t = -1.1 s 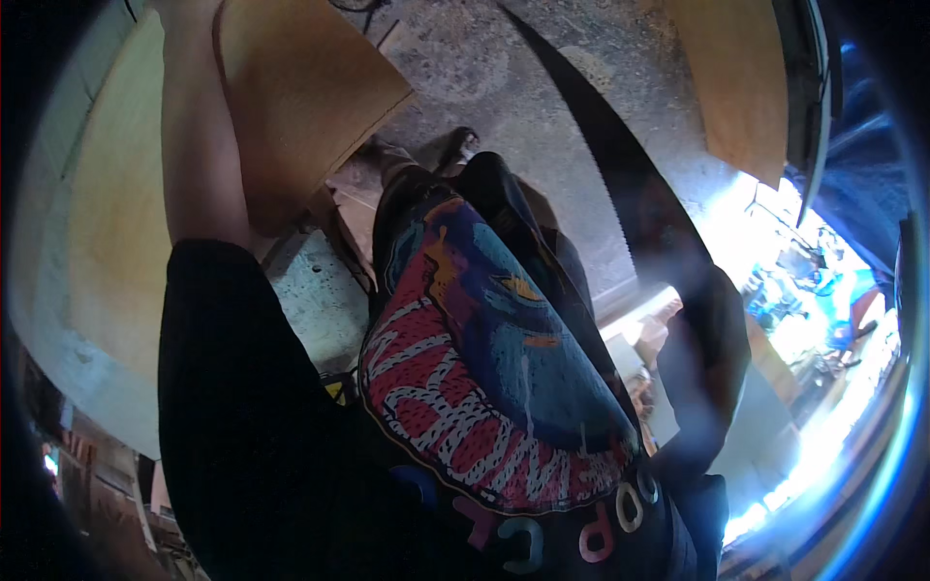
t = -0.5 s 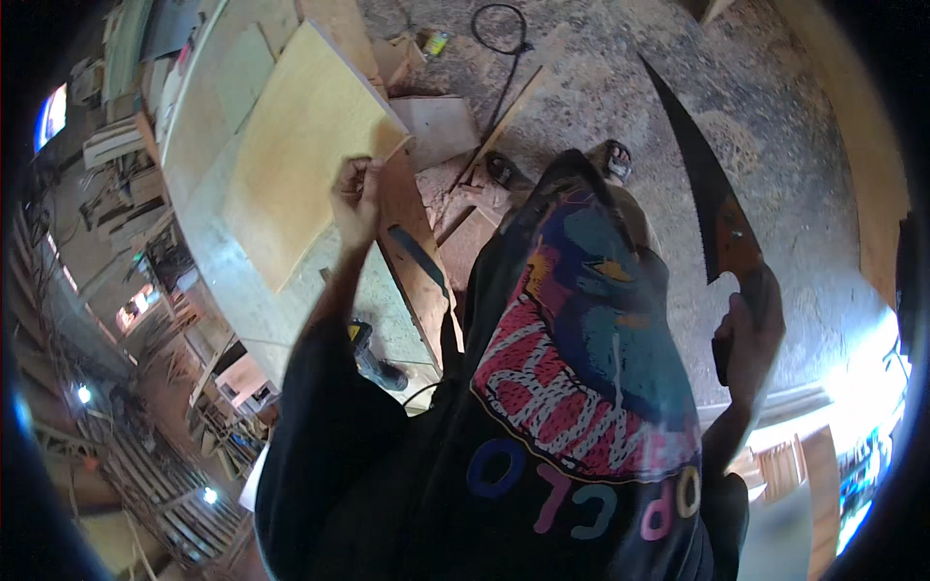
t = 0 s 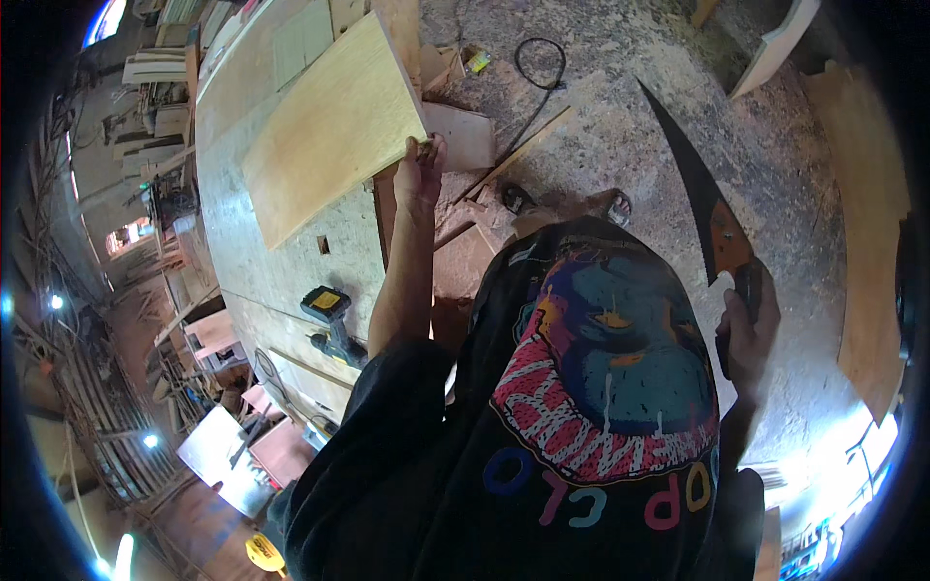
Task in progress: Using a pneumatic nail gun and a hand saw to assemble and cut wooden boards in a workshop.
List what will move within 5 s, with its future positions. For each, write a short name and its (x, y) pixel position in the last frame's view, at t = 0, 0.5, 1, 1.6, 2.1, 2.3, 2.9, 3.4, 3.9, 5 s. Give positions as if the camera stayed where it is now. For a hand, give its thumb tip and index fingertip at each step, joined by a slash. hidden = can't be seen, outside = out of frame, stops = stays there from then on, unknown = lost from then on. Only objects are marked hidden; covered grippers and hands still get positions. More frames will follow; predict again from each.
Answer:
hand saw with orange handle: (712, 218) (648, 205) (441, 170) (355, 148) (401, 213) (408, 222) (517, 237) (397, 176) (375, 178) (385, 196)
light plywood board: (331, 128) (334, 130) (334, 136) (368, 136) (379, 166) (384, 173) (380, 162) (311, 151) (312, 145) hidden
left hand: (405, 138)/(420, 136) (427, 146)/(439, 152) (370, 37)/(362, 25) (393, 18)/(391, 16) (405, 33)/(402, 26) (411, 36)/(406, 27) (379, 46)/(370, 33) (337, 127)/(321, 105) (333, 125)/(319, 103) unknown
right hand: (734, 289)/(745, 256) (681, 279)/(692, 242) (466, 258)/(498, 195) (318, 237)/(323, 149) (358, 275)/(408, 239) (378, 293)/(405, 242) (464, 354)/(511, 327) (402, 244)/(421, 213) (385, 258)/(400, 217) (395, 279)/(414, 230)

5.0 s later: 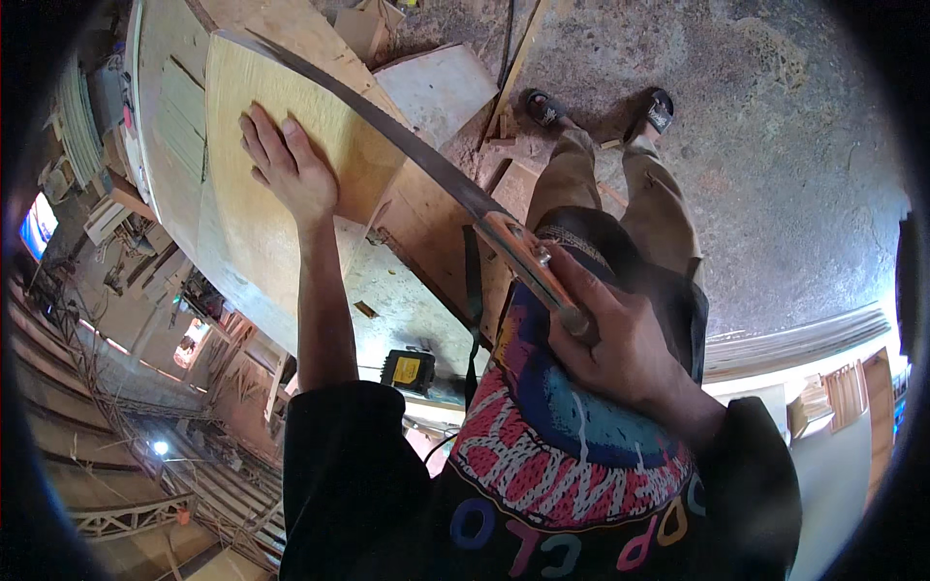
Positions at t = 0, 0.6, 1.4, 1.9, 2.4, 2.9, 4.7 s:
hand saw with orange handle: (458, 186) (459, 176) (546, 122) (780, 184) (828, 160) (725, 53) outside
light plywood board: hidden (291, 165) (292, 177) (275, 193) (228, 293) (173, 235) (205, 164)
right hand: (547, 327)/(549, 228) (562, 332)/(559, 243) (599, 264)/(617, 197) (779, 293)/(789, 251) (830, 304)/(842, 246) (781, 291)/(794, 235) (573, 88)/(588, 31)

